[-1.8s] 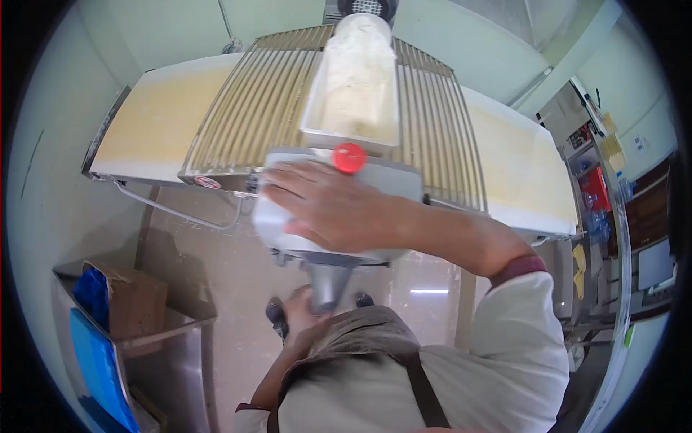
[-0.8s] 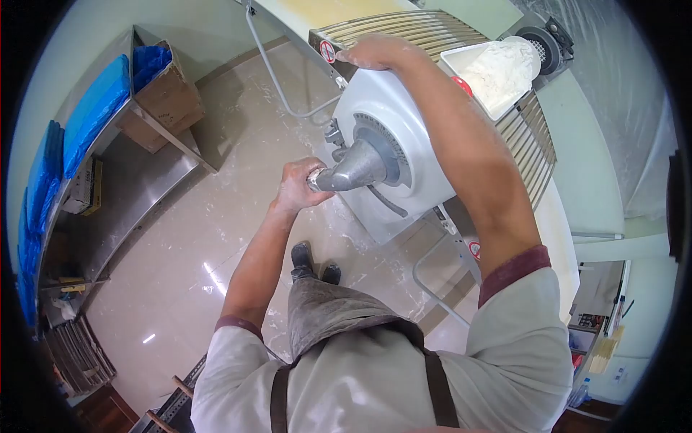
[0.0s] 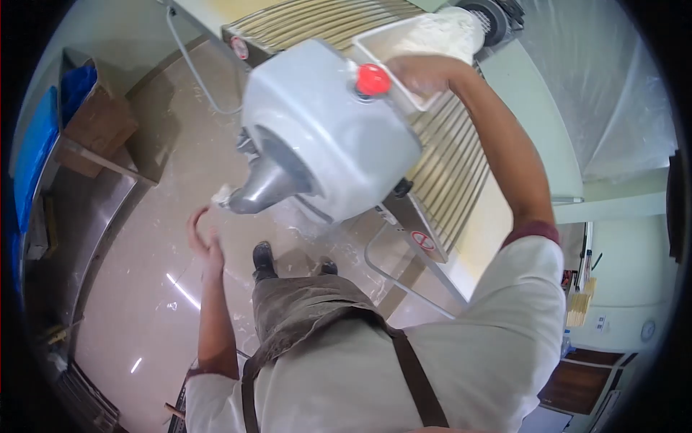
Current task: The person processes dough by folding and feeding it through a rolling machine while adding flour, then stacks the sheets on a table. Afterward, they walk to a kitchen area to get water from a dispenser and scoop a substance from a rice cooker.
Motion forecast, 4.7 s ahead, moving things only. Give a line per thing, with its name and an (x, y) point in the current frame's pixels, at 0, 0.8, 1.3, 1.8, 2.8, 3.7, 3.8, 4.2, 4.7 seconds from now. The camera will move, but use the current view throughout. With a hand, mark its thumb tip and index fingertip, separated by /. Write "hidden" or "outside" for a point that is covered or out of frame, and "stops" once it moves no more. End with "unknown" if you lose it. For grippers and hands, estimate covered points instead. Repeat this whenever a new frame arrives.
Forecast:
yellow dough sheet: (452, 168) (452, 168) (468, 233) (468, 233) (448, 219) (450, 219) (447, 218) (442, 214) (439, 202)
left hand: (216, 229)/(204, 212) (472, 262)/(467, 260) (478, 243)/(471, 238) (467, 250)/(467, 248) (461, 241)/(457, 237) (464, 243)/(461, 237) (465, 246)/(461, 241) (470, 249)/(464, 247) (466, 248)/(462, 246)
right hand: (391, 85)/(380, 79) (522, 233)/(518, 227) (460, 280)/(458, 277) (537, 293)/(534, 291) (507, 187)/(499, 181) (512, 181)/(503, 177) (508, 185)/(499, 182) (501, 195)/(495, 189) (509, 202)/(503, 188)

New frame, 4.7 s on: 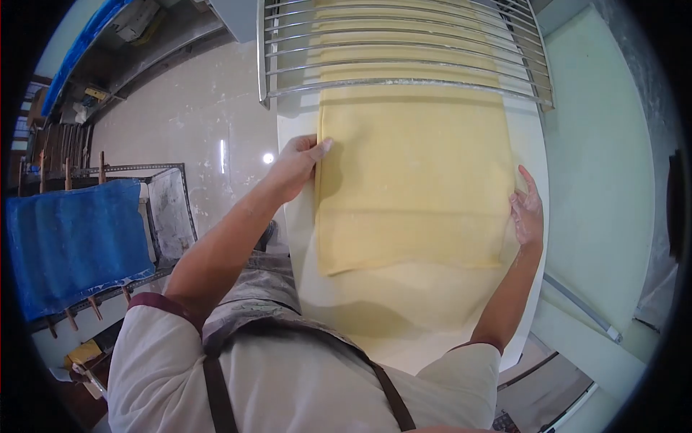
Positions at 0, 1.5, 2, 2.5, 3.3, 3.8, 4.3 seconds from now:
yellow dough sheet: (413, 146) (394, 20) outside stops
left hand: (333, 141)/(341, 148) (292, 146)/(297, 145) (166, 102)/(173, 100) outside outside outside outside
right hand: (509, 197)/(513, 176) (389, 57)/(409, 33) (360, 110)/(372, 87) (311, 31)/(325, 23) outside outside outside

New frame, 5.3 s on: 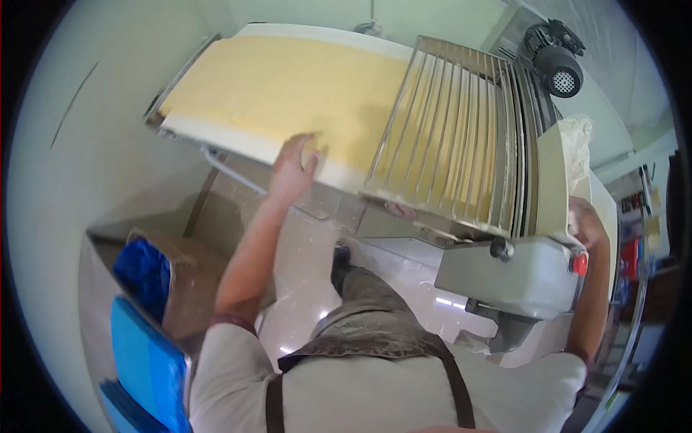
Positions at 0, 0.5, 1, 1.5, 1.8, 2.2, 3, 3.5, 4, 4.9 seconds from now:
yellow dough sheet: (319, 100) (319, 100) (286, 103) (289, 103) (299, 119) (302, 116) (319, 97) (318, 89) (312, 89) (315, 101)
left hand: (313, 155)/(308, 139) (270, 65)/(272, 51) (303, 43)/(304, 41) (304, 41)/(308, 46) (306, 42)/(311, 48) (317, 39)/(323, 48) (328, 31)/(333, 37) (327, 32)/(334, 38) (323, 34)/(332, 40) (340, 34)/(341, 44)
right hand: (574, 205)/(567, 202) (520, 239)/(534, 247) (331, 168)/(326, 180) (294, 130)/(313, 137) (302, 125)/(315, 132) (276, 120)/(295, 124) (270, 106)/(284, 107) (268, 97)/(284, 100) (262, 95)/(272, 96) (272, 109)/(292, 114)

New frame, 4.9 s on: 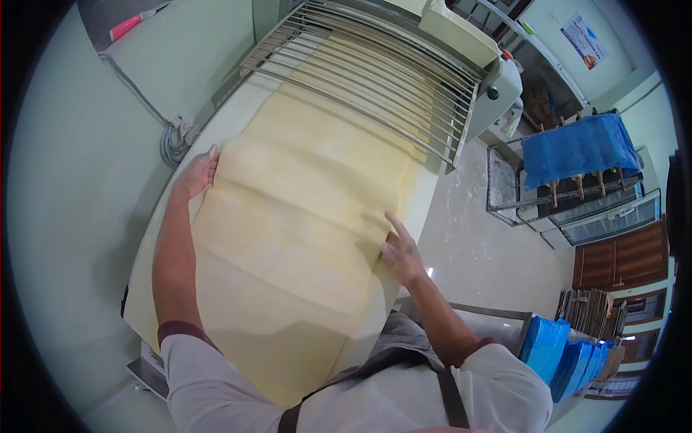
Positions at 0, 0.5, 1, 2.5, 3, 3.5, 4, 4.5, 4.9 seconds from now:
yellow dough sheet: (303, 211) (299, 206) (298, 208) (317, 175) (322, 146) (349, 117) (400, 77) stops
left hand: (218, 150)/(228, 158) (187, 157)/(201, 150) (195, 197)/(201, 187) (220, 195)/(212, 187) (228, 162)/(228, 159) (260, 114)/(256, 111) (423, 132)/(407, 117) (431, 171)/(419, 168) (519, 117)/(515, 114)
right hand: (381, 242)/(382, 220) (395, 237)/(396, 213) (359, 284)/(357, 273) (351, 275)/(353, 264) (373, 223)/(374, 215) (416, 177)/(415, 172) (457, 89)/(449, 80) (513, 70)/(510, 64) (523, 80)/(522, 75)

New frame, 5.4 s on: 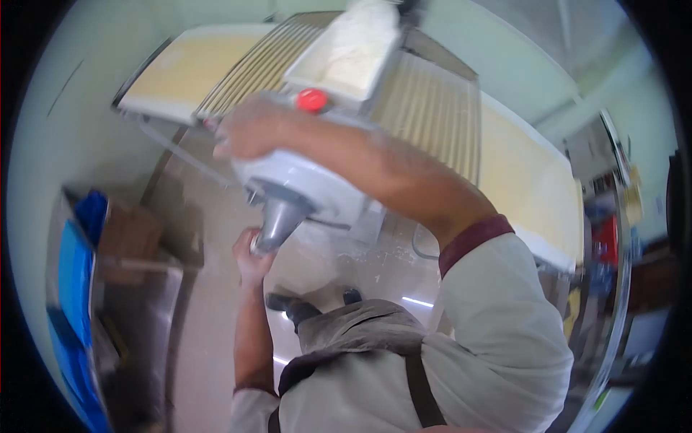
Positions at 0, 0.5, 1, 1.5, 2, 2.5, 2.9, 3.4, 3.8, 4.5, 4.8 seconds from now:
yellow dough sheet: (276, 60) (276, 60) (276, 60) (276, 60) (276, 60) (276, 60) (276, 60) (504, 168) (507, 168) (508, 164) (526, 156)
left hand: (275, 242)/(264, 236) (279, 247)/(259, 236) (281, 86)/(262, 70) (256, 87)/(244, 90) (268, 124)/(240, 117) (470, 232)/(473, 214) (511, 221)/(500, 207) (509, 200)/(505, 200) (489, 194)/(484, 193) (497, 200)/(490, 200) (503, 184)/(494, 182)
right hand: (225, 159)/(237, 134) (222, 138)/(230, 128) (350, 117)/(330, 123) (549, 95)/(545, 92) (563, 124)/(562, 116) (554, 147)/(548, 140) (515, 171)/(518, 154) (515, 130)/(510, 129) (520, 130)/(513, 125) (531, 137)/(521, 133) (537, 116)/(528, 111)

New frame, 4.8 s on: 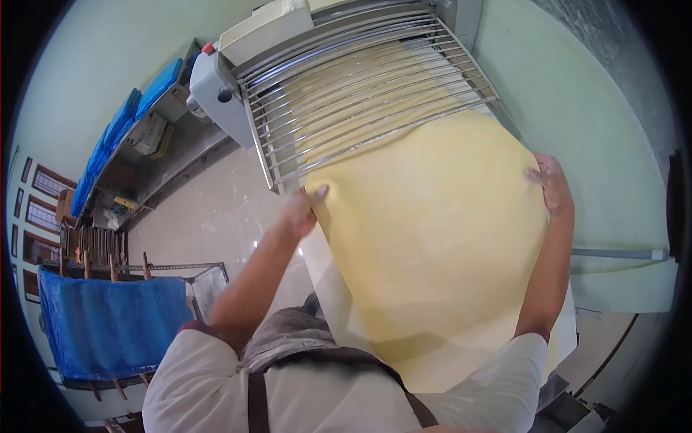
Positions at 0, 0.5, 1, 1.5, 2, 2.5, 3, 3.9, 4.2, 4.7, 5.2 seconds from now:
yellow dough sheet: (427, 206) (422, 211) (419, 209) (404, 206) (421, 213) (414, 212) (415, 211) (407, 220) (410, 214) (397, 196) (389, 155)
left hand: (325, 187)/(330, 183) (354, 226)/(354, 223) (352, 232)/(353, 230) (329, 204)/(331, 201) (320, 194)/(325, 195) (343, 236)/(344, 232) (352, 255)/(358, 254) (346, 251)/(353, 254) (370, 282)/(367, 274) (360, 279)/(366, 276) (351, 233)/(352, 229)
right hand: (526, 174)/(516, 159) (514, 200)/(508, 187) (512, 211)/(507, 202) (515, 201)/(511, 193) (535, 183)/(527, 180) (537, 226)/(534, 206) (522, 226)/(518, 218) (503, 249)/(501, 237) (536, 276)/(531, 265) (503, 250)/(503, 235) (501, 182)/(499, 171)

